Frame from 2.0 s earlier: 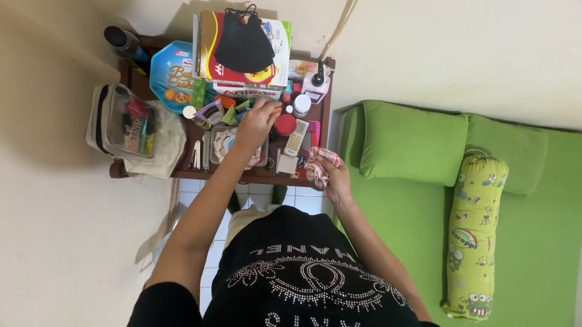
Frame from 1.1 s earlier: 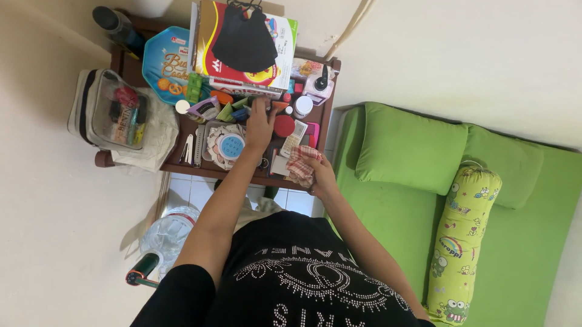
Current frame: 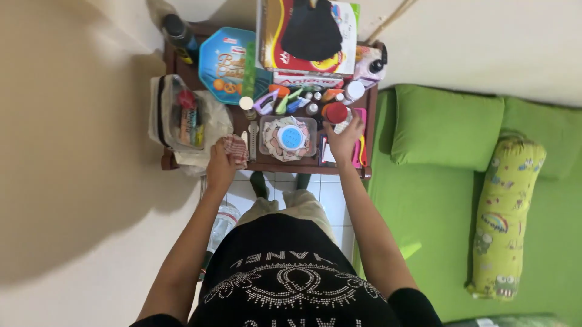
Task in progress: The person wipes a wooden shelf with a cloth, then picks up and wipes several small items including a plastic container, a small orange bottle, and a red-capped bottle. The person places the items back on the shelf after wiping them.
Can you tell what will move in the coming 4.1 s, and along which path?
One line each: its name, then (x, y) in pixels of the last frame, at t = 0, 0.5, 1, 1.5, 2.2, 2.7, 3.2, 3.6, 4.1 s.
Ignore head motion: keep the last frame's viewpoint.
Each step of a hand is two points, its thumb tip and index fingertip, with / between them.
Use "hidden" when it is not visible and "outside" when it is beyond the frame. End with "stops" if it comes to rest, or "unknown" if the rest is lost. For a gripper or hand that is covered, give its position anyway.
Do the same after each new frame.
patterned ice bag with blue cap: (288, 138) (283, 125) (292, 114) (292, 114) (292, 114) (286, 134) (236, 170) (254, 171) (276, 172)
clear plastic container: (288, 138) (288, 138) (288, 138) (288, 138) (290, 128) (290, 132) (295, 141) (290, 152) (287, 163)
left hand: (234, 156)/(227, 139) (282, 138)/(279, 123) (303, 125)/(296, 102) (284, 106)/(284, 100) (283, 116)/(281, 104) (265, 142)/(257, 135) (223, 160)/(248, 154) (240, 159)/(261, 154) (259, 155)/(271, 152)
right hand: (326, 124)/(353, 109) (317, 111)/(332, 94) (311, 100)/(311, 97) (308, 90)/(305, 87) (301, 108)/(308, 100) (285, 152)/(293, 123) (318, 148)/(330, 145) (311, 163)/(311, 161) (308, 181)/(317, 162)

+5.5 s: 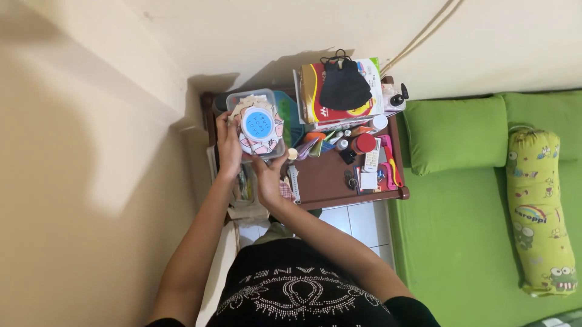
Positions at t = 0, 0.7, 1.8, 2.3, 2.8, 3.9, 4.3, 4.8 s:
patterned ice bag with blue cap: (257, 125) (260, 119) (261, 102) (259, 102) (258, 98) (273, 106) stops
clear plastic container: (256, 125) (254, 117) (259, 100) (260, 104) (259, 103) (265, 106) (275, 114) (275, 114)
left hand: (233, 118)/(234, 111) (241, 110)/(237, 105) (261, 122)/(241, 108) (256, 138)/(243, 112) (257, 137)/(245, 115) (261, 126)/(274, 131) (263, 133)/(273, 135) (299, 174)/(286, 167)
right hand: (255, 156)/(279, 141) (256, 143)/(275, 136) (253, 115)/(259, 80) (259, 115)/(250, 89) (268, 116)/(262, 84) (384, 184)/(387, 165) (381, 181)/(385, 164) (364, 188)/(363, 171)

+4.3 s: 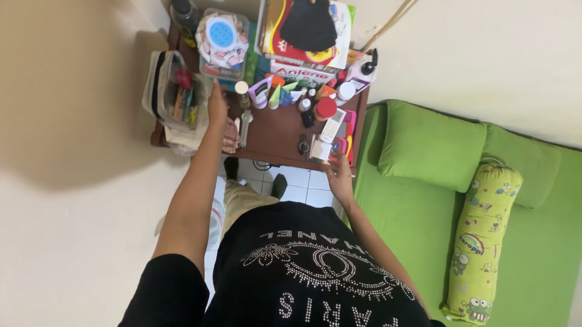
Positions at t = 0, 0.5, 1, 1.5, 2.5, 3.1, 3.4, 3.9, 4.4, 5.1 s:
smartwatch with grey strap: (246, 121) (246, 121) (242, 124) (247, 147) (261, 156) (282, 152) (285, 148) (263, 136) (248, 125) (254, 132)
left hand: (214, 82)/(230, 90) (247, 138)/(235, 128) (243, 130)/(237, 126) (239, 165)/(239, 156) (259, 158)/(262, 141) (280, 158)/(279, 148) (282, 156)/(281, 143) (260, 141)/(257, 131) (243, 141)/(240, 126) (265, 160)/(267, 144)
right hand: (326, 166)/(334, 149) (307, 168)/(311, 150) (290, 174)/(294, 162) (258, 141)/(249, 143) (265, 165)/(266, 159) (281, 164)/(281, 163) (286, 162)/(285, 157) (266, 149)/(263, 145) (250, 140)/(254, 138) (302, 149)/(310, 139)

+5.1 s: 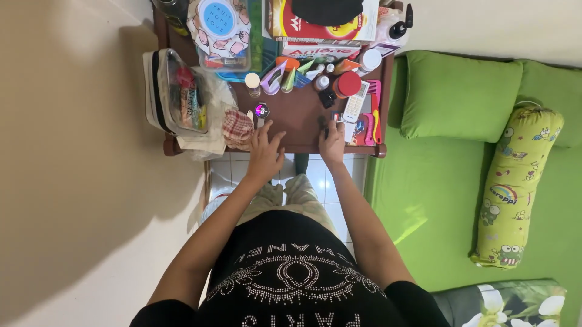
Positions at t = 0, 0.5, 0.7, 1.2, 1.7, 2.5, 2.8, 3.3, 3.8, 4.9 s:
clear zippered toiletry pouch: (176, 93) (176, 93) (176, 93) (176, 93) (156, 101) (179, 101) (195, 102) (212, 105) (201, 105) (178, 91)
black hair ties: (324, 125) (290, 135) (295, 127) (310, 127) hidden hidden hidden hidden hidden hidden
left hand: (281, 150)/(282, 132) (280, 122)/(292, 122) (291, 120)/(296, 115) (221, 117)/(175, 121) (149, 121)/(132, 117) (154, 133)/(137, 124) (187, 124)/(168, 116) (210, 141)/(187, 116) (190, 133)/(178, 112) (260, 169)/(261, 154)
right hand: (319, 130)/(328, 119) (295, 144)/(292, 135) (314, 127)/(308, 119) (312, 123)/(303, 121) (262, 145)/(257, 148) (210, 146)/(212, 118) (231, 136)/(235, 122) (221, 117)/(216, 126) (207, 113)/(215, 100) (307, 151)/(303, 145)

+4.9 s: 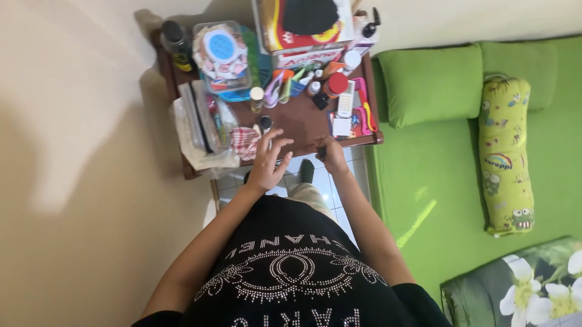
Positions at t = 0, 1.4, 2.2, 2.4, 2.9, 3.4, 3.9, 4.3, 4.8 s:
red and white checkered cloth: (244, 143) (244, 143) (244, 143) (244, 143) (240, 130) (276, 127) (292, 112) (312, 128) (284, 136)
white remote control: (346, 100) (349, 88) (344, 88) stops
left hand: (289, 154)/(287, 140) (352, 136)/(344, 121) (346, 132)/(335, 115) (340, 129)/(328, 113) (245, 141)/(236, 129) (282, 144)/(268, 124) (273, 152)/(262, 131) (262, 149)/(262, 130) (265, 138)/(259, 121)
right hand: (322, 142)/(316, 138) (338, 105)/(356, 77) (351, 115)/(355, 105) (349, 125)/(349, 113) (325, 132)/(322, 117) (281, 127)/(279, 117) (294, 124)/(294, 104) (308, 137)/(303, 132) (293, 144)/(280, 131)

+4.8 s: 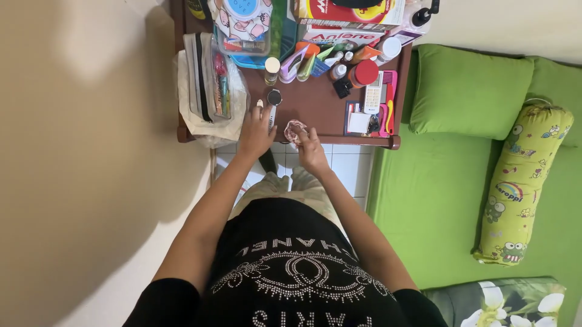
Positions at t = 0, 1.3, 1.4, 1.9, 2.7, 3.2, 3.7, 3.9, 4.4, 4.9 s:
red and white checkered cloth: (295, 133) (331, 108) (325, 106) (307, 103) (331, 95) (343, 83) (350, 81) (349, 86) (335, 120) (315, 142)
purple cosmetic tube: (292, 64) (292, 64) (298, 46) (297, 48) (297, 49) (302, 46) (293, 50) (294, 52) (275, 46) (275, 46)
left hand: (274, 128)/(271, 107) (298, 60)/(286, 28) (298, 59)/(291, 33) (295, 55)/(289, 40) (309, 57)/(302, 30) (311, 59)/(307, 57) (304, 60)/(303, 58) (305, 64)/(307, 53) (323, 111)/(317, 106) (310, 135)/(303, 127)
right hand: (302, 143)/(292, 125) (323, 84)/(325, 82) (313, 85)/(318, 81) (295, 83)/(303, 73) (327, 64)/(334, 62) (336, 59)/(337, 50) (339, 60)/(336, 51) (338, 63)/(341, 44) (338, 95)/(333, 97) (319, 132)/(319, 125)

